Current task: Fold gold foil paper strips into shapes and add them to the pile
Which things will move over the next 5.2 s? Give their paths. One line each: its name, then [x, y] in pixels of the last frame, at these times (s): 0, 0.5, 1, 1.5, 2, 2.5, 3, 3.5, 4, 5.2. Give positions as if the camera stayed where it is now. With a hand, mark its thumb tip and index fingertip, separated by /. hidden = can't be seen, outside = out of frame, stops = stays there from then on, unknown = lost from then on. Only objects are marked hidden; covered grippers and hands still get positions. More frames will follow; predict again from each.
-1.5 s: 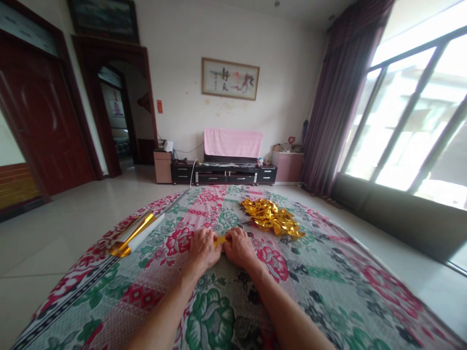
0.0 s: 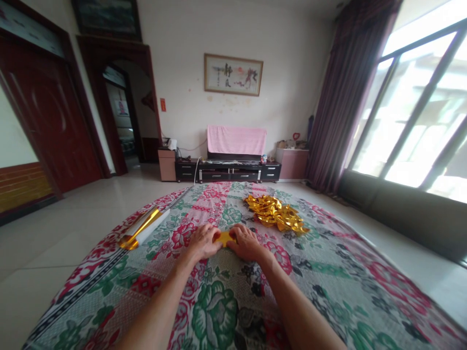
small folded gold foil sheet: [225, 238] [224, 239] [226, 238] [225, 238] [227, 232] [226, 233] [226, 235] [230, 228] stops
left hand: [220, 243]/[220, 236] [213, 245]/[220, 237] [214, 235]/[218, 229] [219, 237]/[216, 226] [219, 232]/[222, 219] unknown
right hand: [229, 243]/[230, 236] [236, 244]/[231, 236] [236, 243]/[233, 227] [234, 242]/[232, 234] [233, 235]/[231, 221] [232, 230]/[230, 222] [231, 229]/[230, 224] [239, 224]/[238, 218] [234, 227]/[233, 225] [237, 228]/[233, 228]

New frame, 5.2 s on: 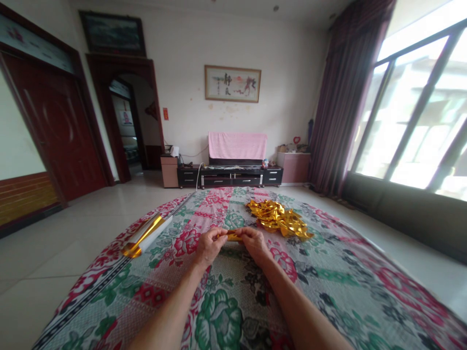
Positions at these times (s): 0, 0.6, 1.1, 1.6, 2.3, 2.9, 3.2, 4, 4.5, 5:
small folded gold foil sheet: [233, 236] [232, 236] [229, 237] [230, 237] [232, 243] [231, 244] [230, 245] [232, 246] [231, 242] [229, 245]
left hand: [225, 237]/[227, 233] [224, 235]/[226, 232] [225, 234]/[223, 224] [223, 234]/[223, 224] [225, 249]/[230, 249] [226, 248]/[230, 250] [224, 248]/[229, 249] [224, 248]/[229, 250] [229, 246]/[228, 249] [221, 248]/[224, 245]
right hand: [240, 234]/[236, 234] [239, 232]/[233, 233] [236, 232]/[233, 235] [236, 233]/[233, 232] [241, 237]/[234, 236] [238, 241]/[233, 242] [236, 243]/[234, 244] [240, 247]/[232, 248] stops

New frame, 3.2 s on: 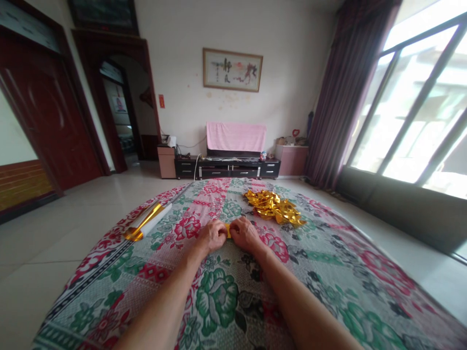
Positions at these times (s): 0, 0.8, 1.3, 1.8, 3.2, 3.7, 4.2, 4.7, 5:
left hand: [222, 233]/[226, 234] [222, 233]/[226, 235] [226, 231]/[226, 234] [219, 233]/[222, 230] [218, 232]/[223, 232] [218, 231]/[223, 232] [225, 234]/[226, 228] [225, 227]/[229, 222] [225, 226]/[230, 223]
right hand: [233, 229]/[231, 230] [237, 233]/[230, 233] [234, 233]/[231, 232] [235, 232]/[231, 231] [237, 238]/[232, 238] [237, 235]/[232, 236] [238, 228]/[235, 231] [238, 224]/[236, 227] [237, 223]/[237, 226]

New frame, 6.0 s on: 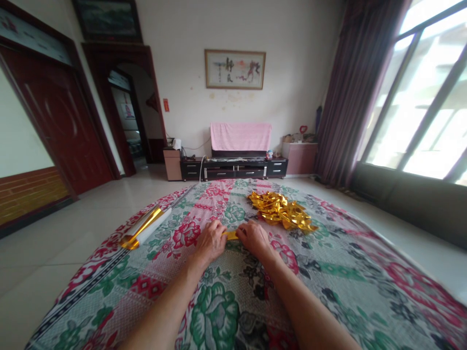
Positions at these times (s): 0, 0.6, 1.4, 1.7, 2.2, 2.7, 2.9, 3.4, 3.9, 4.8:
small folded gold foil sheet: [231, 235] [231, 237] [230, 225] [231, 223] [230, 224] [230, 224] [229, 224] [230, 227] [230, 227] [235, 232]
left hand: [226, 234]/[228, 233] [221, 235]/[222, 235] [227, 228]/[226, 216] [227, 224]/[223, 217] [225, 224]/[225, 220] [228, 224]/[223, 212] [228, 224]/[224, 212] [227, 225]/[224, 209] [227, 224]/[226, 221] [232, 232]/[235, 229]
right hand: [241, 229]/[240, 235] [242, 230]/[242, 236] [239, 227]/[236, 223] [238, 225]/[236, 224] [236, 228]/[235, 223] [234, 228]/[234, 228] [232, 230]/[232, 228] [236, 226]/[232, 230] [237, 225]/[234, 232] [232, 231]/[232, 224]

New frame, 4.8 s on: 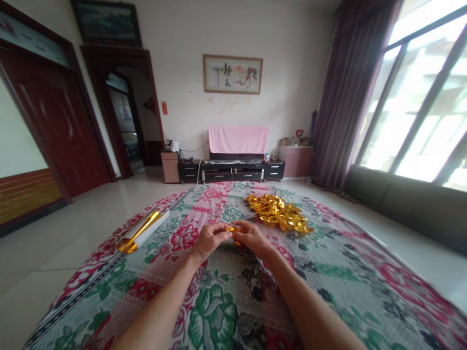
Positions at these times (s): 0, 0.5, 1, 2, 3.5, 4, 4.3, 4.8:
small folded gold foil sheet: [233, 234] [235, 238] [230, 233] [227, 225] [231, 232] [227, 238] [227, 242] [233, 234]
left hand: [230, 234]/[233, 231] [230, 234]/[232, 230] [227, 229]/[229, 232] [221, 222]/[222, 226] [224, 227]/[224, 225] [224, 231]/[227, 228] [224, 230]/[226, 220] [227, 227]/[227, 223]
right hand: [230, 233]/[230, 226] [229, 234]/[228, 232] [229, 232]/[227, 234] [234, 225]/[230, 227] [237, 228]/[233, 228] [235, 233]/[230, 232] [232, 237]/[228, 233] [237, 223]/[236, 224]

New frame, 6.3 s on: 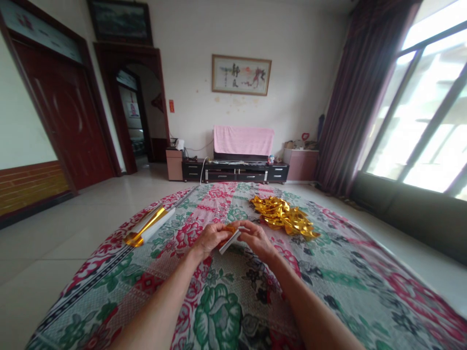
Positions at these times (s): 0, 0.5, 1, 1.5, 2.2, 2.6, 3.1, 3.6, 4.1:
small folded gold foil sheet: [231, 236] [229, 234] [236, 222] [235, 225] [234, 229] [234, 228] [235, 228] [235, 230] [234, 239]
left hand: [233, 234]/[233, 233] [236, 231]/[233, 228] [232, 228]/[230, 225] [228, 226]/[229, 229] [227, 226]/[229, 228] [227, 226]/[229, 228] [228, 227]/[228, 223] [228, 228]/[229, 223] [226, 237]/[232, 237]
right hand: [238, 235]/[234, 227] [237, 233]/[233, 234] [244, 223]/[240, 224] [242, 225]/[240, 224] [241, 224]/[239, 222] [242, 225]/[240, 224] [242, 225]/[241, 226] [242, 227]/[240, 227] [242, 235]/[239, 237]

